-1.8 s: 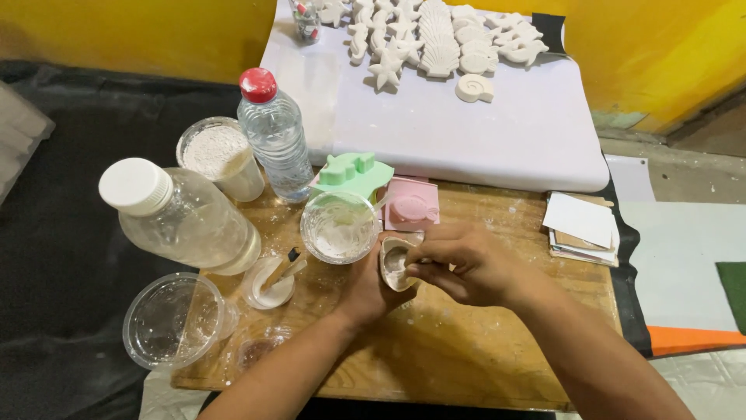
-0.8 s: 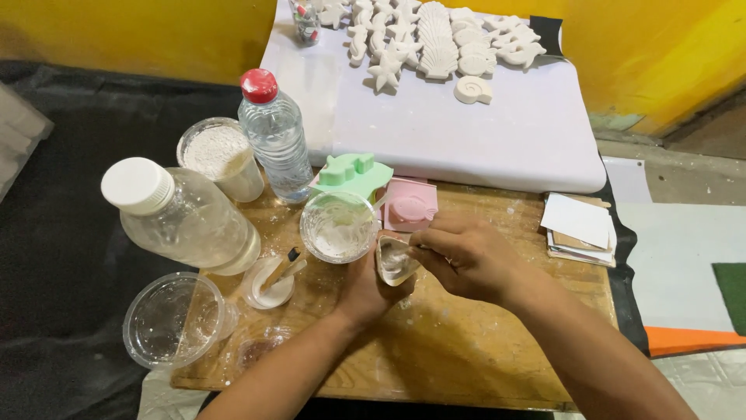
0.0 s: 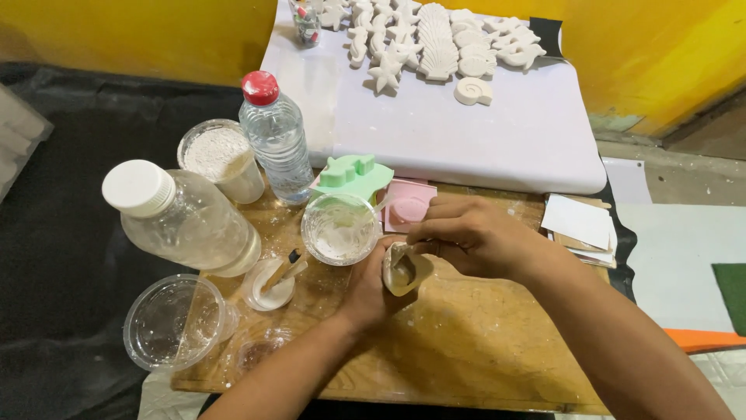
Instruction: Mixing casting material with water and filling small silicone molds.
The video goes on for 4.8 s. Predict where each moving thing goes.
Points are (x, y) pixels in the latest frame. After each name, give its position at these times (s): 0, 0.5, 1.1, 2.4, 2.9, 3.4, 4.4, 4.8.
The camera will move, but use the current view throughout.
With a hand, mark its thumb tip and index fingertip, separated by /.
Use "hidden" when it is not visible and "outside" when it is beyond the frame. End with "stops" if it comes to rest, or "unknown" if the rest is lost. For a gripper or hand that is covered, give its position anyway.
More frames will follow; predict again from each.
black-handled metal stirring spatula: (408, 252) (419, 269) (411, 262) (408, 243) (412, 254) (402, 279) (414, 262) (408, 267)
left hand: (421, 297)/(409, 249) (418, 278)/(403, 245) (413, 272)/(404, 243) (415, 278)/(408, 243) (412, 278)/(404, 242) (416, 290)/(407, 246) (413, 288)/(405, 248) (419, 285)/(405, 242)
right hand: (412, 245)/(415, 246) (426, 262)/(422, 264) (419, 249)/(415, 248) (413, 240)/(409, 242) (420, 249)/(413, 250) (403, 281)/(399, 281) (413, 261)/(407, 261) (411, 266)/(405, 265)

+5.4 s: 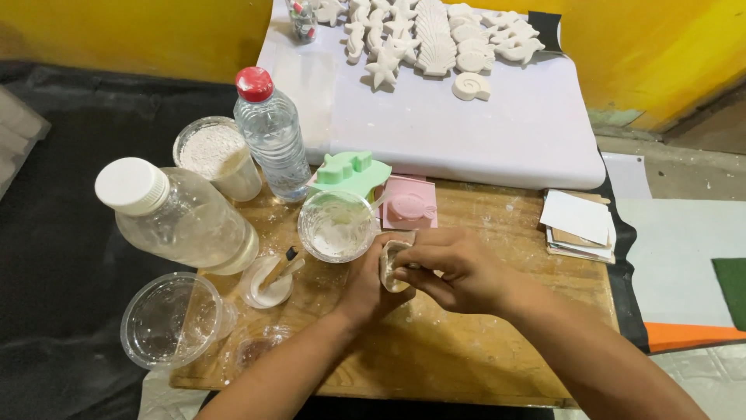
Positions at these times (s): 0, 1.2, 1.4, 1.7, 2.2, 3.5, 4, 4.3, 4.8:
black-handled metal stirring spatula: (396, 270) (402, 267) (408, 248) (403, 270) (405, 271) (416, 254) (416, 263) (407, 254) (409, 272)
right hand: (399, 268)/(393, 270) (410, 263)/(405, 263) (418, 237)/(411, 235) (408, 269)/(404, 273) (409, 272)/(401, 271) (421, 245)/(417, 247) (421, 260)/(421, 263) (408, 252)/(404, 251) (404, 267)/(405, 274)

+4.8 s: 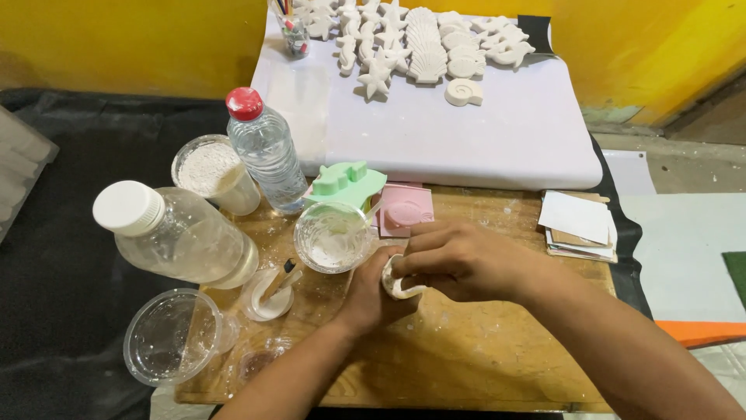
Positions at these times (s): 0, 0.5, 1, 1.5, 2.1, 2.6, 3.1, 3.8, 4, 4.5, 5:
black-handled metal stirring spatula: (399, 280) (419, 256) (409, 278) (405, 268) (395, 261) (396, 273) (389, 270) (394, 269) (394, 264) (400, 275) (400, 275)
left hand: (415, 296)/(408, 255) (414, 293)/(397, 253) (412, 283)/(398, 253) (408, 284)/(392, 248) (410, 289)/(399, 248) (410, 299)/(397, 255) (411, 295)/(397, 248) stops
right hand: (394, 276)/(395, 283) (429, 254)/(425, 254) (417, 276)/(413, 274) (417, 259)/(412, 264) (400, 255)/(397, 258) (408, 267)/(401, 269) (395, 260)/(391, 262) (401, 265)/(399, 266) (398, 259)/(397, 259) (408, 267)/(405, 272) (407, 266)/(400, 266)

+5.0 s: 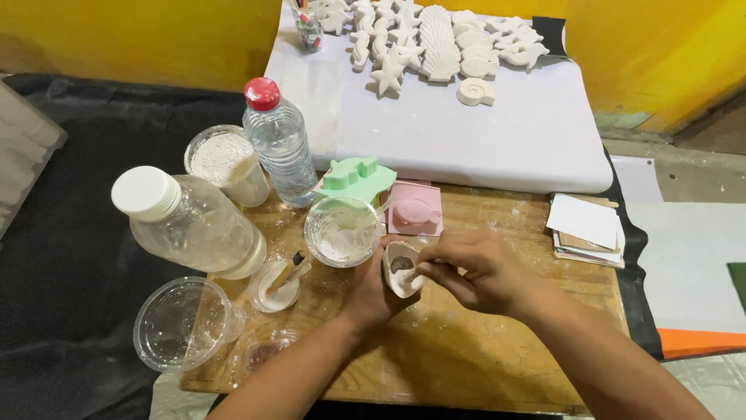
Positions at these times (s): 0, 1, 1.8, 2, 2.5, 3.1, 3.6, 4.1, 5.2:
black-handled metal stirring spatula: (414, 272) (417, 262) (411, 278) (416, 262) (436, 255) (411, 260) (413, 263) (427, 266) (409, 262)
pink silicone mold with rounded cavity: (415, 210) (415, 210) (415, 210) (415, 210) hidden hidden (411, 210) (456, 205) (459, 251)
left hand: (417, 286)/(408, 241) (423, 290)/(414, 251) (423, 292)/(417, 251) (421, 294)/(416, 250) (422, 292)/(408, 250) (416, 288)/(409, 247) (416, 288)/(404, 244) (421, 294)/(409, 258) (427, 290)/(393, 241)
right hand: (422, 262)/(414, 262) (424, 261)/(419, 261) (412, 277)/(414, 282) (420, 253)/(423, 256) (455, 246)/(449, 247) (407, 251)/(402, 252) (413, 230)/(416, 189) (454, 213)/(464, 188) (490, 274)/(494, 222)

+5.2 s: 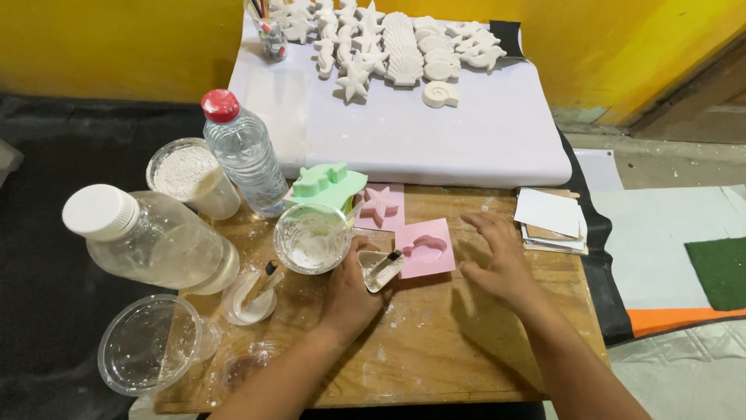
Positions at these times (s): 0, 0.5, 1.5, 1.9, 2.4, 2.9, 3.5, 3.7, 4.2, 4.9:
small white mixing cup: (379, 271) (380, 274) (400, 252) (413, 227) (423, 215) (416, 215) (422, 217) stops
black-handled metal stirring spatula: (385, 264) (392, 273) (423, 235) (439, 217) (456, 212) (456, 220) (445, 230) (441, 236) (454, 234) (458, 220)
left hand: (404, 289)/(368, 243) (400, 288)/(375, 252) (407, 278)/(397, 219) (371, 196)/(410, 194) (401, 179)/(428, 182) (391, 176)/(419, 182) (399, 176)/(425, 188) stops
right hand: (464, 270)/(464, 219) (396, 273)/(390, 262) (437, 227)/(433, 226) (451, 212)/(447, 211) (471, 212)/(465, 211) (473, 226)/(470, 225) (454, 238)/(451, 237) (454, 246)/(450, 246) (459, 236)/(458, 235) (469, 216)/(465, 218)

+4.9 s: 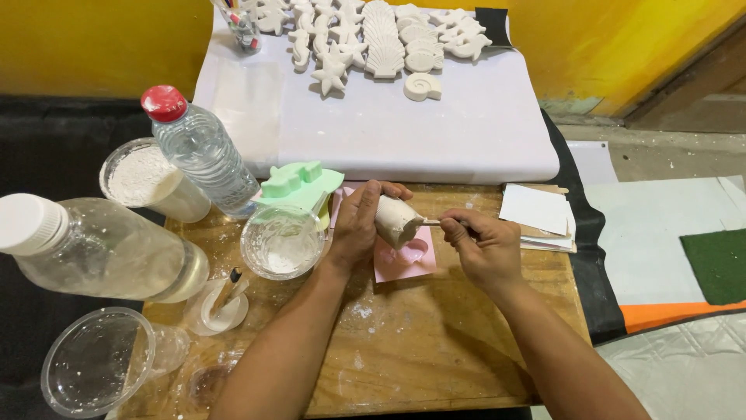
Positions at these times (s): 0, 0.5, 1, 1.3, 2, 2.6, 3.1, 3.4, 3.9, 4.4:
black-handled metal stirring spatula: (434, 222) (435, 222) (436, 227) (439, 228) (443, 235) (431, 233) (433, 237) (427, 236) (425, 237) (417, 249)
left hand: (370, 180)/(398, 194) (376, 182)/(402, 196) (383, 186)/(407, 201) (387, 186)/(411, 202) (377, 183)/(405, 196) (373, 182)/(401, 195) (375, 181)/(409, 193) (371, 180)/(407, 197) (372, 176)/(411, 192) (372, 179)/(408, 198)
right hand: (445, 217)/(441, 220) (445, 216)/(441, 218) (448, 220)/(444, 222) (452, 223)/(448, 225) (461, 235)/(456, 235) (445, 240)/(442, 237) (451, 244)/(448, 243) (443, 245)/(439, 245) (432, 242)/(430, 245) (433, 261)/(429, 262)

